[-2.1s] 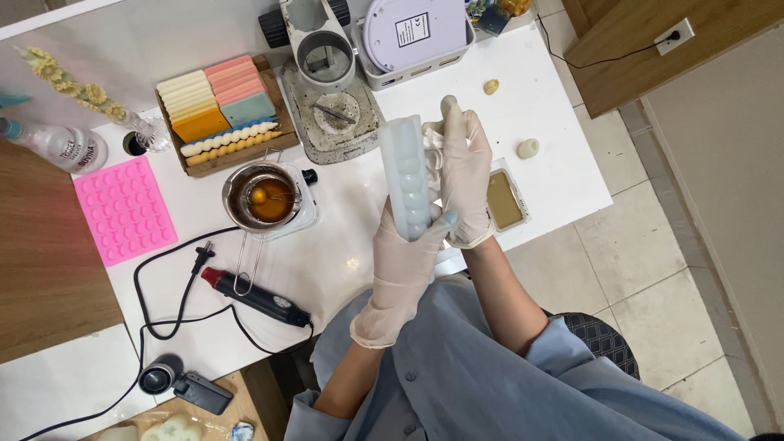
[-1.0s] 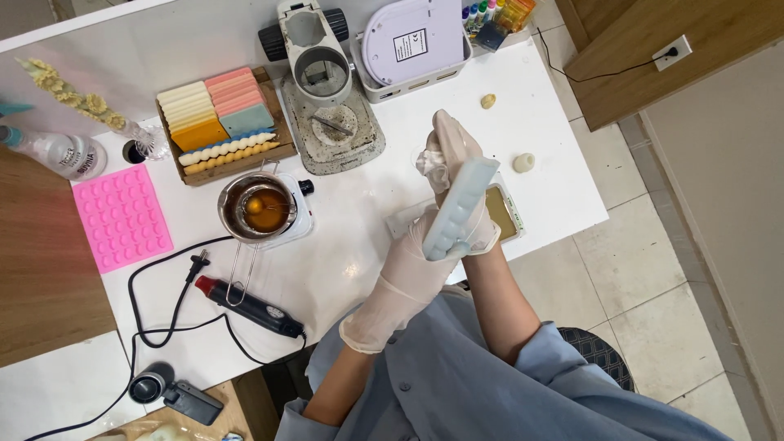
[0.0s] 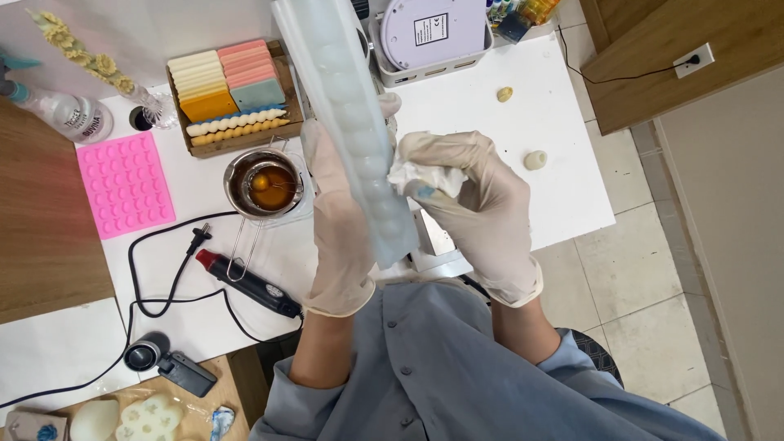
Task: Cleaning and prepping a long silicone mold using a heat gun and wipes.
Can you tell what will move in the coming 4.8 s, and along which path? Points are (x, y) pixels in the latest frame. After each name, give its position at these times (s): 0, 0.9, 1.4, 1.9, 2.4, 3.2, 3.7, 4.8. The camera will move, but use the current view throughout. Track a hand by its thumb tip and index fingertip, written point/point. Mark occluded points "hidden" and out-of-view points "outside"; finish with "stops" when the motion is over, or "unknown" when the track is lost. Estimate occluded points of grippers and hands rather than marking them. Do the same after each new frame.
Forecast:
long translucent silicone mold: (348, 123) (339, 123) (345, 127) (364, 136) (371, 135) (390, 146) (390, 159) (409, 175)
crumpled white wipe: (426, 172) (395, 159) (379, 162) (401, 146) (388, 160) (428, 154) (426, 159) (442, 161)
left hand: (326, 131)/(378, 120) (324, 142)/(354, 109) (329, 145)/(343, 108) (336, 146)/(378, 117) (348, 149)/(375, 121) (378, 169)/(378, 133) (365, 174)/(380, 153) (384, 180)/(398, 149)
right hand: (412, 186)/(421, 152) (398, 195)/(387, 165) (393, 209)/(375, 171) (410, 183)/(401, 154) (394, 198)/(387, 166) (426, 171)/(426, 156) (426, 181)/(425, 163) (438, 179)/(443, 164)

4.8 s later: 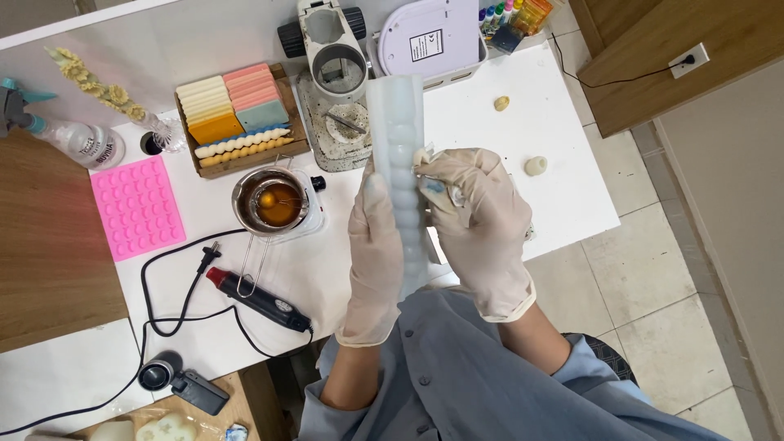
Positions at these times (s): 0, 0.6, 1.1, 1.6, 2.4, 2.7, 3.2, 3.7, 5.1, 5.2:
long translucent silicone mold: (401, 181) (419, 168) (421, 180) (418, 197) (425, 200) (436, 196) (436, 219) (353, 212) (334, 191) (341, 217)
crumpled white wipe: (429, 165) (462, 160) (444, 156) (456, 164) (463, 154) (487, 166) (487, 117) (471, 141) (418, 267) (432, 250)
left hand: (377, 187)/(390, 158) (409, 186)/(401, 130) (401, 186)/(407, 142) (391, 186)/(421, 165) (410, 194)/(418, 165) (420, 196)/(429, 160) (423, 208)/(436, 181) (323, 190)/(383, 139) (305, 188)/(291, 153) (277, 227)/(276, 198)
right hand: (426, 183)/(429, 168) (448, 166)/(454, 151) (441, 170)/(444, 154) (450, 172)/(449, 164) (457, 167)/(461, 152) (471, 175)/(474, 166) (470, 119)/(467, 105) (480, 135)/(460, 120) (409, 247)/(403, 251) (423, 218)/(420, 232)

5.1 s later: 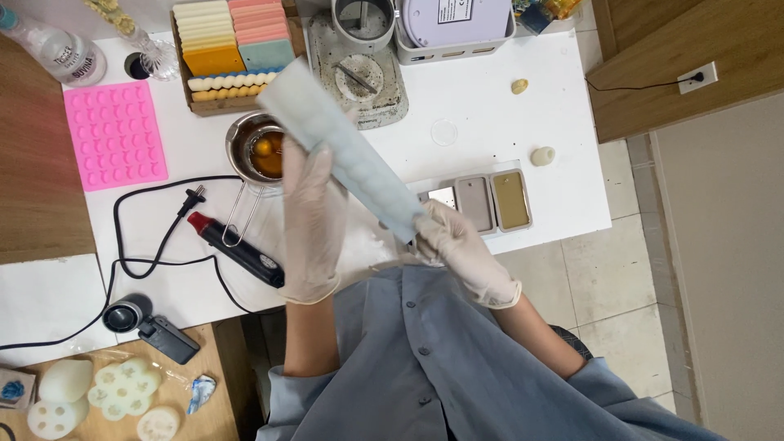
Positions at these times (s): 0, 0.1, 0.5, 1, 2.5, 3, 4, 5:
long translucent silicone mold: (347, 152) (350, 181) (353, 202) (346, 213) (356, 198) stops
crumpled white wipe: (425, 243) (441, 227) hidden hidden hidden hidden (378, 253) (377, 252)
black heat gun with red nozzle: (240, 251) (240, 251) (240, 251) (240, 251) (337, 291) (354, 289) (361, 286) (357, 278)
left hand: (324, 143)/(310, 102) (287, 182)/(287, 150) (328, 228)/(338, 225) (329, 243)/(330, 243) (353, 298)/(344, 264) (357, 309)/(361, 264) (364, 307)/(370, 262) (356, 291)/(364, 250)
right hand: (419, 221)/(411, 224) (437, 193)/(431, 207) (377, 157)/(374, 164) (344, 190)/(356, 188) (388, 273)/(392, 255) (357, 259)/(374, 248) (368, 264)/(371, 246) (368, 262)/(371, 247)

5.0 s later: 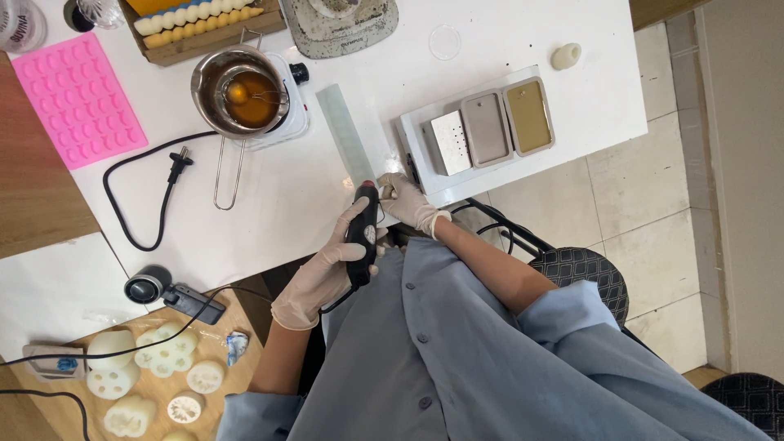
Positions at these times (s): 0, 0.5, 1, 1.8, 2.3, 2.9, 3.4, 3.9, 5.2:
crumpled white wipe: (387, 190) (388, 190) (387, 188) (392, 190) (399, 180) stops
black heat gun with red nozzle: (361, 235) (337, 209) (338, 202) (345, 174) (319, 127) (296, 133) (317, 160) (309, 197) (257, 224)
left hand: (361, 251)/(367, 200) (329, 219)/(340, 167) (322, 216)/(339, 167) (317, 189)/(336, 145) (308, 141)/(330, 97) (303, 149)/(315, 98) (324, 157)/(344, 109) (323, 191)/(346, 146) (316, 245)/(289, 185)

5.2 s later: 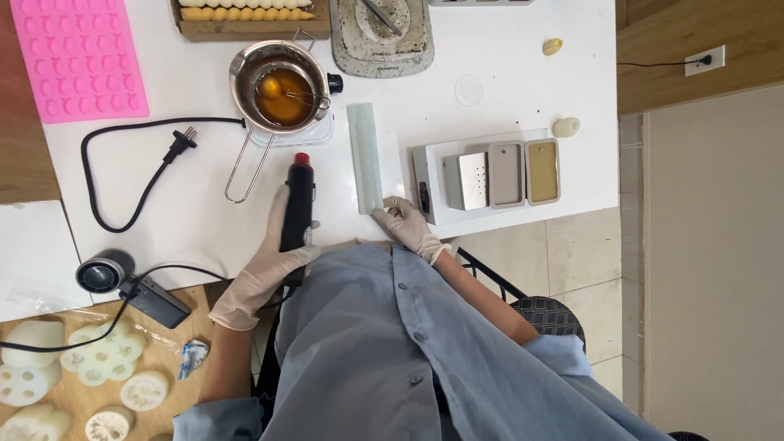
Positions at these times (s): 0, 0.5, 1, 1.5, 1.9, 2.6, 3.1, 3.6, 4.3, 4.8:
long translucent silicone mold: (365, 159) (365, 159) (365, 153) (370, 161) (373, 167) (450, 95) (463, 65) (399, 34) (398, 36) (424, 56)
crumpled white wipe: (393, 211) (391, 199) hidden hidden hidden (566, 159) (530, 168) (495, 205) (490, 219) (498, 191)
black heat gun with red nozzle: (296, 214) (272, 203) (265, 208) (249, 201) (259, 208) stops
left hand: (318, 253)/(293, 188) (281, 249)/(256, 214) (262, 250)/(240, 214) (280, 225)/(254, 193) (359, 164)/(371, 138) (402, 103)/(461, 85) (433, 73)/outside (344, 6)/outside (356, 23)/outside (389, 53)/outside
right hand: (376, 215)/(380, 208) (374, 201)/(386, 194) (348, 175)/(384, 156) (353, 171)/(384, 163) (361, 172)/(373, 177) (525, 157)/(579, 121) (498, 167)/(531, 132) (481, 222)/(505, 184) (461, 224)/(485, 210) (468, 193)/(480, 158)

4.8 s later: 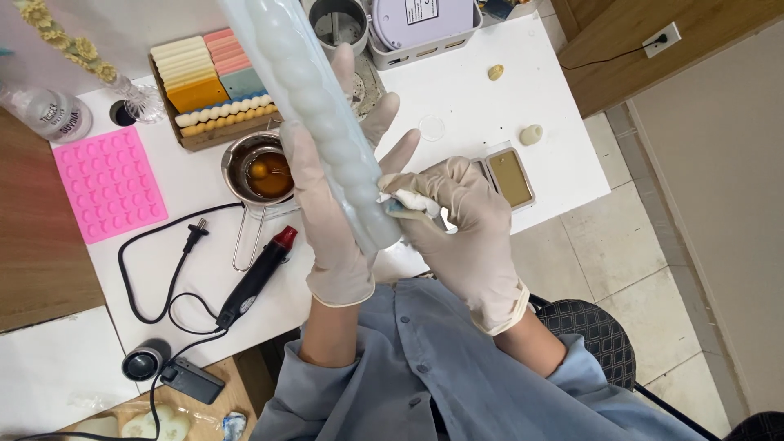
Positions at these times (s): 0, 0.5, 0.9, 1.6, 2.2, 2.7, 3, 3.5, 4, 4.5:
long translucent silicone mold: (318, 123) (336, 116) (377, 128) (378, 141) (432, 195) (396, 177) (404, 184) (358, 152) (369, 189) (361, 245)
crumpled white wipe: (416, 203) (423, 220) (428, 173) (426, 195) (500, 91) (444, 174) (468, 89) (410, 224) (471, 261) (452, 192)
left hand: (287, 127)/(311, 64) (308, 129)/(332, 59) (351, 154)/(374, 89) (358, 148)/(393, 103) (442, 218)/(436, 147) (400, 191)/(390, 145) (411, 200)/(400, 136) (318, 156)/(364, 102) (292, 154)/(395, 135) (271, 178)/(364, 176)
right hand: (395, 212)/(391, 181) (413, 231)/(406, 201) (408, 181)/(410, 148) (412, 199)/(417, 171) (479, 99)/(491, 70) (435, 185)/(433, 153) (447, 102)/(452, 73) (401, 233)/(396, 205) (457, 278)/(453, 278) (424, 216)/(424, 186)

